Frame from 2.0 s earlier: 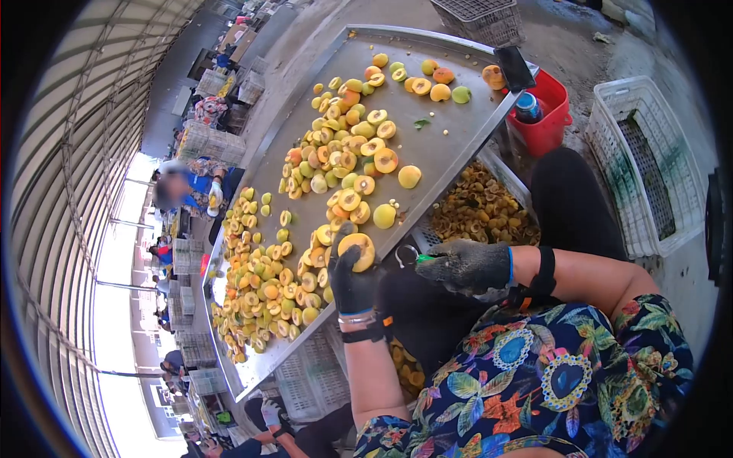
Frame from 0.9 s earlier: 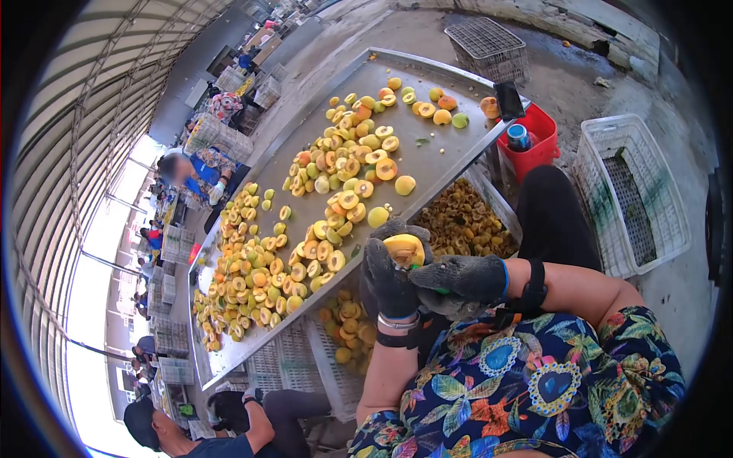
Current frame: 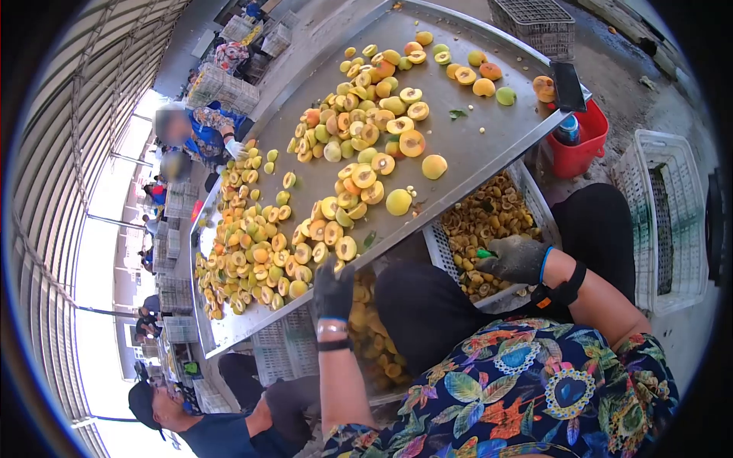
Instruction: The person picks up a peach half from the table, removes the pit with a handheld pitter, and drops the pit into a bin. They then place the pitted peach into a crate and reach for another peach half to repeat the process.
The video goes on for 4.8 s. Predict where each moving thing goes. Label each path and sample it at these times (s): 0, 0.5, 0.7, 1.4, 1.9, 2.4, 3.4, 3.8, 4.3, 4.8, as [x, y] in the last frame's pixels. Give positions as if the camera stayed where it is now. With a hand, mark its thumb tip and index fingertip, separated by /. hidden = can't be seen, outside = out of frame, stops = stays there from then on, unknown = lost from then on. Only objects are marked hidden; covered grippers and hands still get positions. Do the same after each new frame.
green-handled metal pitter: [481, 253] [474, 237] [431, 259] [413, 326] [442, 307] [449, 332] [468, 246] [407, 297] [446, 334] [472, 345]
yellow peach half: [345, 247] [388, 199] [385, 237] [405, 291] [431, 285] [445, 273] hidden hidden hidden hidden
yellow peach half: hidden hidden [344, 251] [344, 251] [344, 251] [344, 251] [341, 238] [384, 291] [435, 336] [475, 332]
peach pit: hidden hidden [380, 243] [397, 316] [427, 302] [430, 320] hidden hidden hidden hidden
peach pit: hidden hidden hidden hidden hidden hidden hidden [385, 290] [427, 333] [457, 329]
left hand: [355, 271]/[337, 257] [382, 208]/[384, 187] [362, 262]/[372, 217] [387, 308]/[383, 280] [399, 291]/[421, 267] [407, 272]/[445, 253] [349, 239]/[339, 229] [360, 278]/[368, 257] [454, 321]/[411, 293] [443, 319]/[468, 286]
right hand: [484, 265]/[497, 262] [470, 253]/[478, 260] [437, 277]/[427, 276] [413, 346]/[409, 353] [441, 323]/[429, 332] [457, 320]/[471, 354] [463, 263]/[474, 266] [411, 319]/[406, 300] [447, 359]/[438, 365] [472, 342]/[477, 367]

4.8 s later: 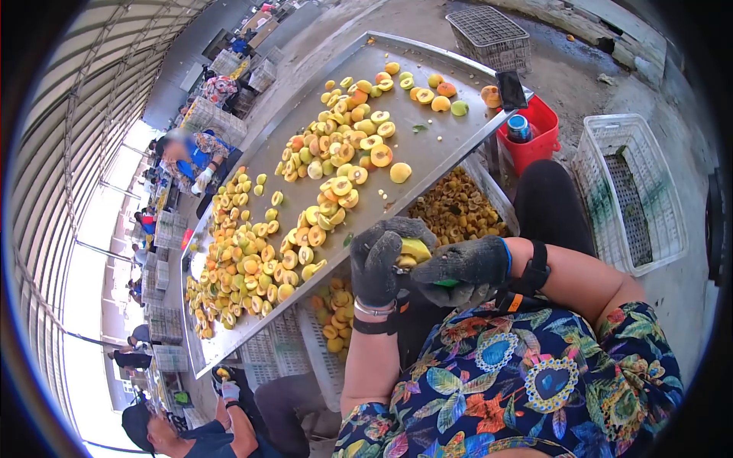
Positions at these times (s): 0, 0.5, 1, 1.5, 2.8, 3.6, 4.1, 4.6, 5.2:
green-handled metal pitter: [421, 276] [457, 232] [439, 222] [366, 245] [448, 225] [430, 206] [380, 247] [399, 263] [409, 270]
yellow peach half: [413, 250] [339, 313] hidden hidden hidden hidden hidden hidden hidden
yellow peach half: [317, 236] [317, 236] [322, 236] [349, 242] [338, 266] hidden hidden hidden hidden
yellow peach half: [337, 215] [337, 215] [337, 215] [337, 215] [337, 215] [344, 216] [360, 242] [380, 252] [396, 258]
peach pit: hidden hidden hidden [352, 244] [432, 212] hidden hidden hidden hidden
peach pit: hidden hidden hidden hidden hidden hidden [362, 243] [381, 258] [394, 266]
left hand: [387, 242]/[409, 227] [328, 291]/[322, 284] [327, 232]/[316, 230] [336, 234]/[339, 225] [334, 262]/[324, 249] [349, 216]/[346, 210] [329, 237]/[348, 219] [337, 243]/[367, 222] [406, 248]/[380, 225]
right hand: [420, 271]/[431, 299] [451, 240]/[471, 241] [439, 231]/[451, 227] [371, 258]/[374, 260] [448, 217]/[460, 242] [427, 215]/[438, 222] [387, 284]/[372, 264] [401, 291]/[386, 273] [410, 285]/[404, 297]

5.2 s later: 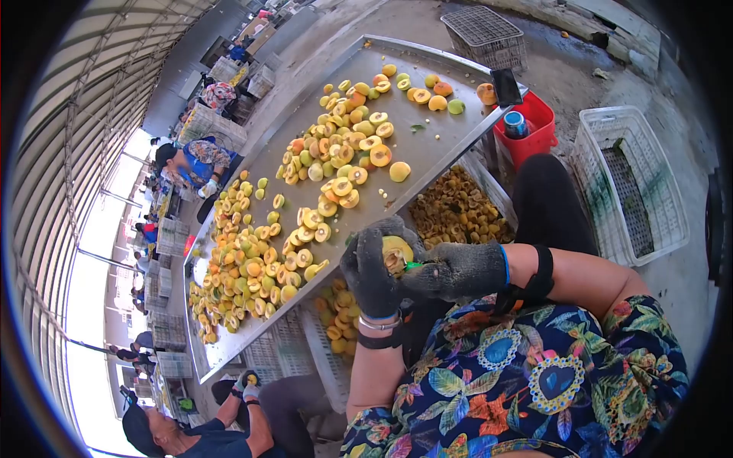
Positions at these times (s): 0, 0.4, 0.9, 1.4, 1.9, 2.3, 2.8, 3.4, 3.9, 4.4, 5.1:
green-handled metal pitter: [409, 264] [413, 259] [413, 265] [446, 221] [437, 216] [395, 219] [400, 242] [408, 256] [418, 257] [424, 240] [434, 217]
yellow peach half: [395, 253] [403, 246] [399, 238] hidden hidden hidden hidden hidden hidden hidden hidden
yellow peach half: [323, 232] [323, 232] [323, 232] [323, 232] [324, 228] [333, 214] [381, 238] [394, 243] [412, 244] [351, 255] hidden
yellow peach half: hidden hidden hidden hidden hidden hidden hidden hidden hidden [312, 252] [323, 262]
peach pit: [394, 261] [401, 253] [397, 250] [437, 222] hidden hidden hidden hidden hidden hidden hidden
peach pit: hidden hidden hidden hidden hidden hidden [382, 239] [390, 250] [406, 255] [410, 226] hidden
left hand: [405, 243]/[379, 221] [397, 235]/[401, 226] [377, 226]/[403, 223] [350, 303]/[341, 296] [333, 233]/[316, 227] [331, 215]/[331, 202] [371, 231]/[366, 218] [366, 229]/[389, 223] [409, 235]/[407, 221] [358, 248]/[343, 243] [322, 260]/[314, 264]
right hand: [410, 279]/[405, 292] [416, 269]/[428, 286] [414, 256]/[423, 281] [444, 231]/[456, 239] [435, 224]/[453, 224] [397, 229]/[403, 239] [393, 264]/[382, 256] [405, 271]/[399, 279] [419, 270]/[427, 291] [428, 233]/[451, 262] [430, 224]/[448, 224]

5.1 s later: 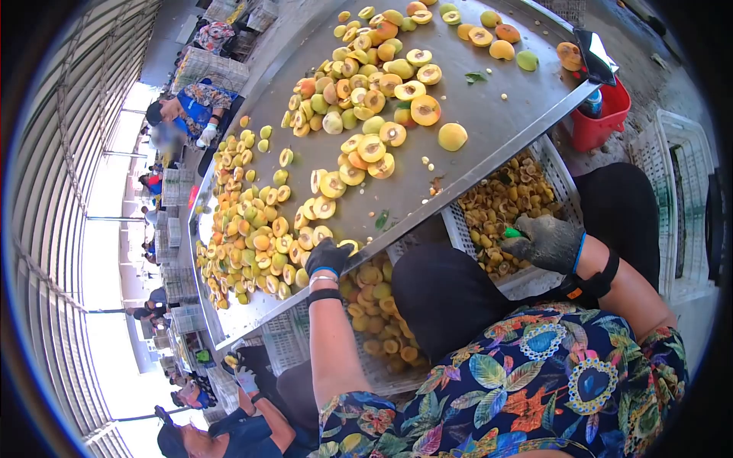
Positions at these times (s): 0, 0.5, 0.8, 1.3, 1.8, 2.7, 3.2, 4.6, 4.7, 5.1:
green-handled metal pitter: [510, 232] [492, 259] [485, 307] [509, 341] [509, 330] [511, 324] [520, 341] [531, 213] [534, 213] [512, 296]
yellow peach half: [347, 247] [376, 253] [463, 312] [492, 346] [497, 345] [517, 342] [512, 329] hidden hidden hidden
yellow peach half: [371, 149] [371, 149] [371, 149] [371, 149] [371, 149] [371, 149] [371, 149] [380, 139] [386, 146] [481, 277]
peach pit: hidden hidden [463, 304] [490, 340] [492, 337] [501, 327] [503, 335] hidden hidden hidden
left hand: [346, 246]/[335, 247] [375, 258]/[370, 226] [468, 307]/[455, 281] [472, 339]/[478, 305] [487, 322]/[484, 301] [533, 320]/[500, 312] [500, 309]/[497, 282] [392, 151]/[369, 142] [401, 154]/[381, 141] [467, 268]/[472, 233]
right hand: [507, 246]/[523, 241] [497, 279]/[491, 278] [486, 330]/[479, 322] [505, 371]/[503, 346] [508, 360]/[497, 346] [511, 355]/[496, 352] [520, 352]/[526, 373] [529, 230]/[526, 240] [532, 233]/[528, 241] [510, 323]/[500, 309]

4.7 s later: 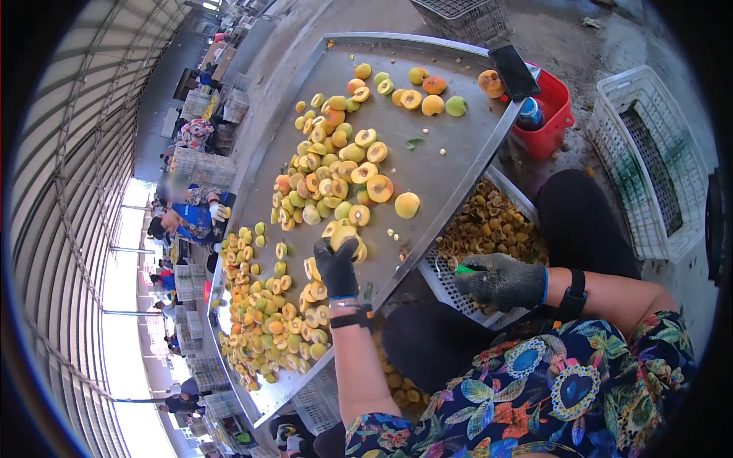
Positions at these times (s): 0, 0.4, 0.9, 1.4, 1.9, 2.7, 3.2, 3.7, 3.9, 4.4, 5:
green-handled metal pitter: [458, 268] [437, 343] [463, 376] [468, 398] [476, 283] [425, 325] [450, 367] [468, 382] [476, 388] [466, 325] [474, 275]
yellow peach half: [344, 238] [415, 375] [462, 446] [430, 411] hidden hidden hidden hidden hidden hidden hidden
yellow peach half: [360, 252] [360, 252] [360, 252] [360, 252] [360, 252] [397, 304] [429, 364] [457, 384] [464, 374] [376, 358] hidden
peach pit: hidden [412, 337] [445, 379] [449, 390] hidden hidden hidden hidden hidden hidden hidden
peach pit: hidden hidden hidden hidden hidden [400, 316] [431, 372] [454, 391] [461, 393] [464, 303] hidden
left hand: [356, 242]/[341, 233] [388, 332]/[396, 304] [415, 374]/[439, 343] [394, 352]/[414, 334] [339, 304]/[332, 300] [370, 310]/[379, 287] [398, 381]/[410, 347] [442, 415]/[445, 370] [463, 398]/[447, 354] [387, 356]/[362, 346] [419, 203]/[396, 193]
right hand: [457, 286]/[461, 291] [441, 363]/[431, 354] [460, 401]/[450, 394] [481, 389]/[496, 411] [480, 296]/[493, 285] [431, 343]/[425, 332] [445, 388]/[440, 386] [472, 406]/[464, 405] [478, 409]/[477, 411] [476, 334]/[488, 350] [478, 284]/[481, 278]

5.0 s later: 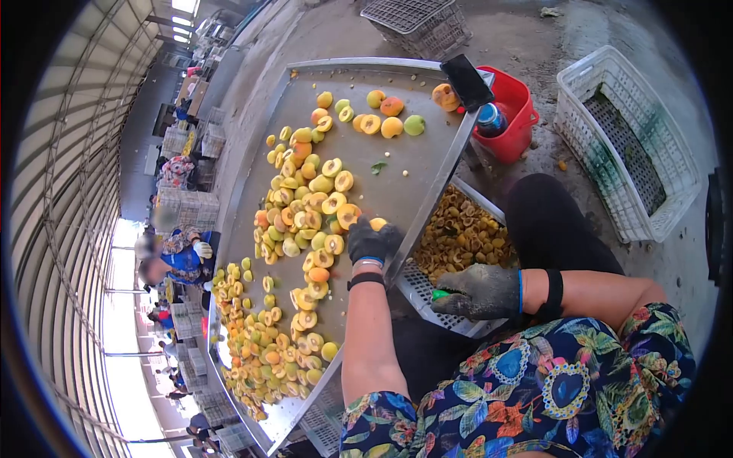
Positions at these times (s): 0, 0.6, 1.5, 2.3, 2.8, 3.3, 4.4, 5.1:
green-handled metal pitter: [436, 294] [430, 320] [424, 358] [445, 285] [432, 280] [405, 271] [428, 381] [435, 381]
yellow peach half: [378, 227] [405, 330] [408, 364] hidden hidden hidden hidden hidden
orange-red peach half: [348, 215] [348, 215] [348, 215] [348, 215] [354, 215] [391, 293] [403, 376] [422, 367]
peach pit: hidden [408, 329] [405, 366] hidden hidden hidden hidden hidden
peach pit: hidden hidden hidden hidden hidden hidden [405, 380] [424, 331]
left hand: [386, 227]/[364, 220] [393, 335]/[384, 301] [387, 361]/[398, 334] [354, 376]/[342, 372] [362, 217]/[335, 207] [377, 285]/[381, 261] [361, 392]/[370, 350] [389, 376]/[404, 336]
right hand: [439, 303]/[445, 296] [428, 336]/[426, 325] [426, 379]/[425, 378] [441, 310]/[448, 299] [435, 290]/[439, 283] [407, 301]/[411, 278] [427, 406]/[415, 386] [458, 409]/[443, 403]

